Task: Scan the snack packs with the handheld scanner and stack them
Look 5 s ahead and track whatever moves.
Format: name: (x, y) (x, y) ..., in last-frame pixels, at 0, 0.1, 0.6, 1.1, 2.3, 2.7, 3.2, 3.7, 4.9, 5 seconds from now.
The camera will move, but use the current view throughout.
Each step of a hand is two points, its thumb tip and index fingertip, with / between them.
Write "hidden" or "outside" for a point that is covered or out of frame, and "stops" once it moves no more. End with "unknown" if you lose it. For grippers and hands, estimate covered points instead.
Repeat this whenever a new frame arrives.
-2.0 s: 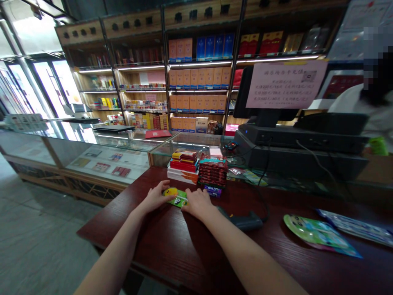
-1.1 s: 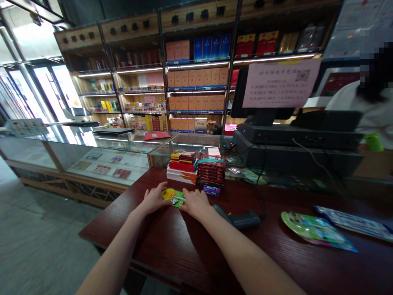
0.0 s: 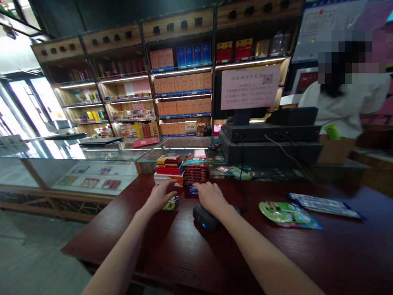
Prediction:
green panda lollipop pack: (284, 214) (284, 214) (284, 214) (284, 214) (284, 211) (275, 201) (241, 190) (212, 186) stops
left hand: (175, 192)/(177, 182) (181, 191)/(183, 183) (210, 187)/(213, 180) (236, 190)/(240, 184) (281, 226)/(275, 193) (266, 213)/(264, 189) (231, 199)/(232, 180) (201, 194)/(204, 175) (199, 187)/(202, 173) (200, 189)/(204, 174)
right hand: (200, 191)/(194, 186) (207, 190)/(200, 185) (241, 191)/(231, 185) (269, 197)/(258, 189) (295, 210)/(278, 197) (275, 205)/(270, 189) (251, 204)/(247, 182) (225, 197)/(220, 177) (220, 182)/(215, 187) (220, 181)/(216, 188)

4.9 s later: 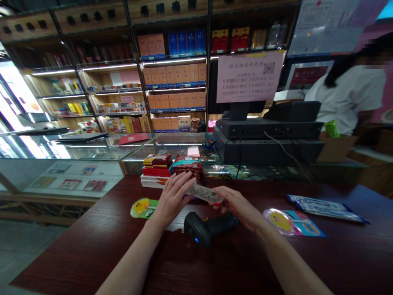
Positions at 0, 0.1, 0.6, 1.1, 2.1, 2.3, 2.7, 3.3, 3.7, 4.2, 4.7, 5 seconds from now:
green panda lollipop pack: (201, 193) (203, 193) (203, 191) (187, 182) (182, 181) (181, 181) (180, 180) (180, 181) (179, 181) (179, 180) (183, 181) (194, 186)
black handheld barcode scanner: (208, 227) (208, 227) (208, 227) (208, 227) (205, 225) (210, 213) (218, 201) (219, 203) (219, 203) (213, 220) (213, 224) (213, 225)
left hand: (191, 194)/(194, 178) (192, 196)/(197, 180) (191, 195)/(193, 178) (180, 191)/(175, 171) (174, 190)/(170, 170) (174, 190)/(170, 170) (172, 189)/(170, 170) (171, 189)/(168, 170) (171, 189)/(168, 170) (171, 189)/(168, 170) (176, 190)/(171, 171) (184, 193)/(182, 175)
right hand: (215, 189)/(209, 194) (216, 188)/(210, 194) (222, 182)/(213, 192) (220, 198)/(218, 187) (217, 233)/(201, 204) (220, 223)/(209, 193) (225, 213)/(219, 183) (226, 214)/(219, 184) (225, 214)/(219, 185) (223, 231)/(208, 199) (220, 229)/(210, 201) (225, 190)/(220, 185)

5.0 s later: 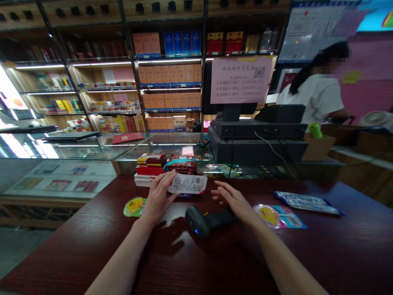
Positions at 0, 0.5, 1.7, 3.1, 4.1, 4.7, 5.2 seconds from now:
green panda lollipop pack: (187, 184) (200, 193) (198, 187) (157, 198) (139, 207) stops
left hand: (178, 191)/(175, 173) (186, 197)/(188, 184) (182, 189)/(180, 175) (141, 206)/(147, 180) (124, 215)/(132, 191) (123, 216)/(132, 192) (122, 218)/(132, 191)
right hand: (217, 187)/(213, 182) (219, 184)/(210, 190) (217, 188)/(219, 179) (168, 210)/(172, 185) (147, 218)/(153, 200) (148, 219)/(152, 197) (148, 221)/(152, 193)

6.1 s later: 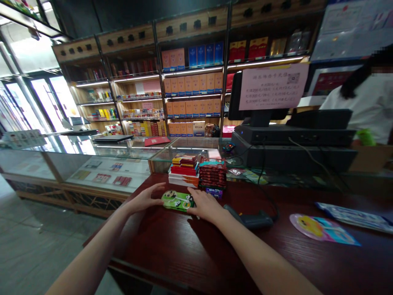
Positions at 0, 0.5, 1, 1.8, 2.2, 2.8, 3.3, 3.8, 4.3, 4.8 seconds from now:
pink and blue lollipop pack: (323, 229) (323, 229) (323, 229) (323, 229) (322, 227) (320, 215) (288, 202) (252, 190) (235, 187) (238, 186)
left hand: (164, 202)/(167, 184) (192, 197)/(194, 183) (236, 198)/(237, 188) (300, 222)/(301, 201) (319, 235)/(314, 207) (312, 224)/(314, 201) (276, 206)/(285, 191) (234, 194)/(241, 174) (222, 192)/(218, 172) (222, 193)/(225, 176)
right hand: (188, 211)/(188, 189) (213, 202)/(209, 188) (270, 206)/(264, 191) (318, 213)/(306, 201) (325, 215)/(312, 205) (324, 209)/(316, 196) (298, 217)/(296, 192) (261, 202)/(259, 180) (243, 197)/(242, 181) (252, 185)/(242, 189)

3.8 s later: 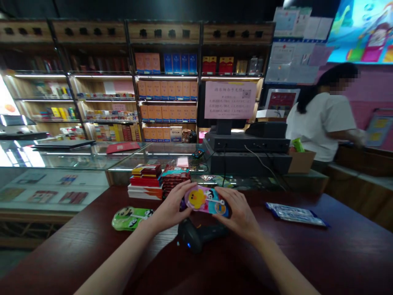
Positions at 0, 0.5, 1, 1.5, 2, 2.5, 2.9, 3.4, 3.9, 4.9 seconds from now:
pink and blue lollipop pack: (206, 201) (192, 198) (194, 197) (196, 204) (194, 201) (182, 195) (172, 190) stops
black handheld barcode scanner: (200, 235) (200, 235) (200, 235) (200, 235) (200, 235) (200, 235) (197, 235) (197, 229) (207, 209) (202, 224)
left hand: (190, 207)/(197, 185) (179, 206)/(176, 184) (180, 207)/(181, 188) (182, 207)/(185, 190) (181, 209)/(184, 191) (170, 203)/(170, 186) (162, 199)/(160, 182) (160, 199)/(158, 181) stops
right hand: (216, 212)/(214, 190) (200, 208)/(201, 190) (207, 196)/(201, 199) (206, 195)/(200, 206) (211, 192)/(204, 204) (209, 207)/(205, 199) (210, 253)/(196, 218) (210, 236)/(195, 214) (212, 220)/(209, 191) (212, 233)/(201, 204)

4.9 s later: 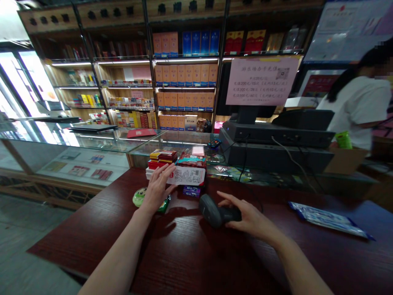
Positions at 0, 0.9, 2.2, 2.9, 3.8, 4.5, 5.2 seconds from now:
pink and blue lollipop pack: (186, 175) (205, 189) (202, 186) (176, 196) (147, 194) stops
black handheld barcode scanner: (219, 213) (216, 223) stops
left hand: (175, 183)/(175, 167) (188, 191)/(192, 178) (186, 183)/(190, 176) (156, 198)/(159, 175) (128, 196)/(131, 178) (130, 199)/(133, 180) (129, 199)/(131, 180)
right hand: (227, 223)/(217, 193) (234, 186)/(223, 185) (219, 191)/(220, 181) (189, 210)/(193, 181) (155, 207)/(160, 180) (156, 209)/(160, 182) (154, 210)/(158, 182)

